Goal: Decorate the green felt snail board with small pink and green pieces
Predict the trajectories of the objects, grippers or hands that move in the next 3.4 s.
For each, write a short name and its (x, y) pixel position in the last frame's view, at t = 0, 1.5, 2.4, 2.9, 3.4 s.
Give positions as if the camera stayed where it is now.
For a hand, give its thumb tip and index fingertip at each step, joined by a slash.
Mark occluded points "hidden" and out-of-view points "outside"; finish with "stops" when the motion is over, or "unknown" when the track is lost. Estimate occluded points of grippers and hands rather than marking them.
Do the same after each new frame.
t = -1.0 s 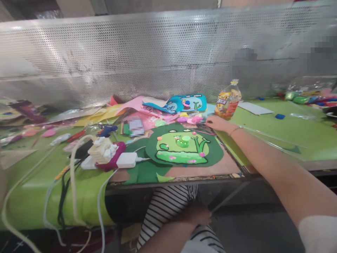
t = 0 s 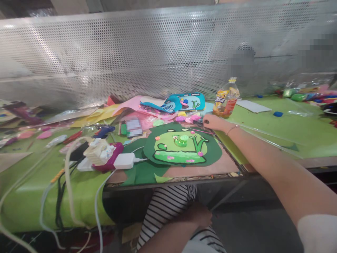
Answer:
right hand: (205, 124)/(205, 126) (196, 117)/(197, 117) (178, 112)/(174, 111) (174, 119)/(175, 126) (176, 126)/(176, 126)

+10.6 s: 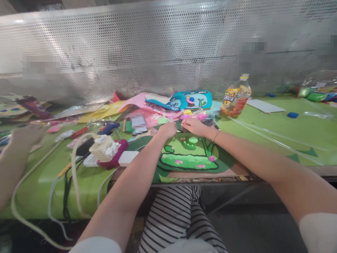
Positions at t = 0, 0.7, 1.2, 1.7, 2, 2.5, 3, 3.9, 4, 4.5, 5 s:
thin pink sculpting stick: (185, 122) (199, 128) (198, 131) (191, 123) (191, 120) (188, 120) stops
right hand: (182, 125)/(184, 132) (198, 139)/(194, 136) (195, 146)/(189, 140) (187, 122)/(184, 128) (183, 123)/(186, 128) (185, 123)/(184, 128) stops

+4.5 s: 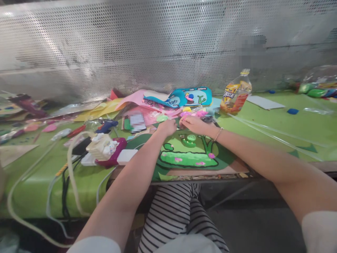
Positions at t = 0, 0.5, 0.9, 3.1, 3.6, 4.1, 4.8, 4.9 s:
thin pink sculpting stick: (184, 120) (185, 119) (186, 118) (188, 114) (187, 115) (182, 123) (174, 134) (174, 133)
right hand: (182, 122)/(182, 128) (183, 121)/(182, 127) (184, 120)/(182, 127) (186, 114)/(185, 120) (185, 116)/(184, 122) (179, 124)/(174, 127) (178, 139)/(173, 141) (177, 137)/(174, 139)

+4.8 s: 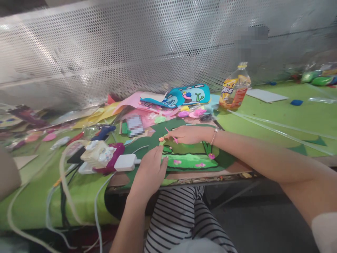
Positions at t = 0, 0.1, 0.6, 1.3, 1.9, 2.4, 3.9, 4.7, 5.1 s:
thin pink sculpting stick: (172, 135) (172, 134) (173, 129) (178, 122) (173, 132) (172, 134) (172, 137) (170, 140) (171, 140)
right hand: (176, 140)/(172, 143) (176, 139)/(172, 141) (174, 132)/(172, 135) (177, 120)/(175, 125) (170, 131)/(171, 139) (170, 135)/(175, 145) (169, 138)/(170, 145) (167, 141)/(168, 147) (168, 140)/(171, 146)

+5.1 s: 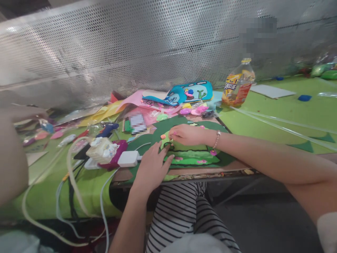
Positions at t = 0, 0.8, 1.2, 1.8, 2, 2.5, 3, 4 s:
thin pink sculpting stick: (172, 137) (173, 137) (173, 136) (175, 134) (182, 120) (192, 114) (195, 107) (192, 109)
right hand: (170, 137)/(173, 143) (168, 138)/(174, 144) (170, 137)/(174, 143) (172, 134)/(176, 140) (177, 118)/(179, 127) (186, 101)/(191, 117) (191, 98)/(195, 107) (186, 111)/(188, 114)

